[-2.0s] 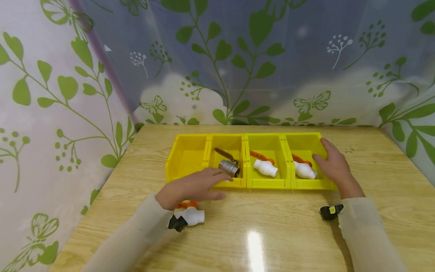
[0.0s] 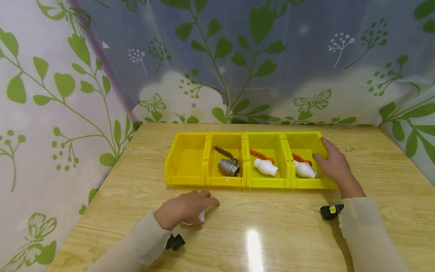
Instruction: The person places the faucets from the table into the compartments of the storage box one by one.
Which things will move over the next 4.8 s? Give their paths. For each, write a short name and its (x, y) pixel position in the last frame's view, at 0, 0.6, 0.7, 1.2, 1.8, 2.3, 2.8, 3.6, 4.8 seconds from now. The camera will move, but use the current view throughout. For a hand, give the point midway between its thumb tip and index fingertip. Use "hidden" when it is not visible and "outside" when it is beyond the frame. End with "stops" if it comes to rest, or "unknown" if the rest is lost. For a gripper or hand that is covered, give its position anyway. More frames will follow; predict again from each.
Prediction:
white plastic faucet valve with orange handle: (195, 218) (195, 218) (195, 218) (198, 217) (197, 217) (199, 218) (201, 217) (202, 210) (203, 206)
left hand: (211, 213) (203, 217) (203, 217) (202, 217) (201, 217) (201, 217) (201, 216) (204, 211) (208, 207)

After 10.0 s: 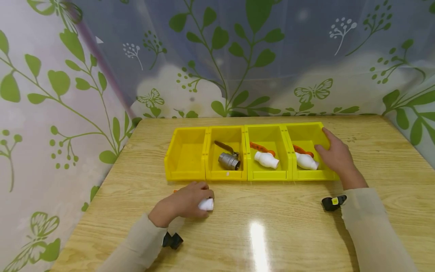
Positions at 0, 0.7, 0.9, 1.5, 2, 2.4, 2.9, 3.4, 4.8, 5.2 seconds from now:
white plastic faucet valve with orange handle: (202, 204) (202, 204) (202, 204) (202, 203) (202, 203) (202, 204) (202, 204) (203, 201) (192, 181) (187, 176)
left hand: (210, 204) (210, 204) (210, 204) (211, 204) (211, 203) (210, 203) (211, 204) (212, 202) (202, 182) (197, 176)

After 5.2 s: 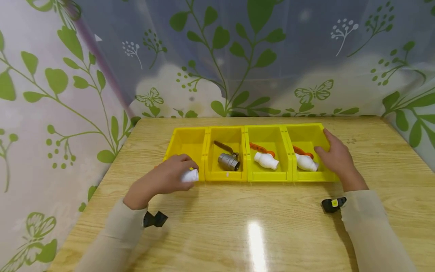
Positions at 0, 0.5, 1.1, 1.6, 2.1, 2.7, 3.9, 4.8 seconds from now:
white plastic faucet valve with orange handle: (186, 176) (184, 170) (184, 163) (185, 160) (191, 159) (193, 163) (192, 160) (194, 155)
left hand: (197, 176) (195, 170) (194, 164) (196, 161) (201, 160) (203, 164) (201, 162) (201, 155)

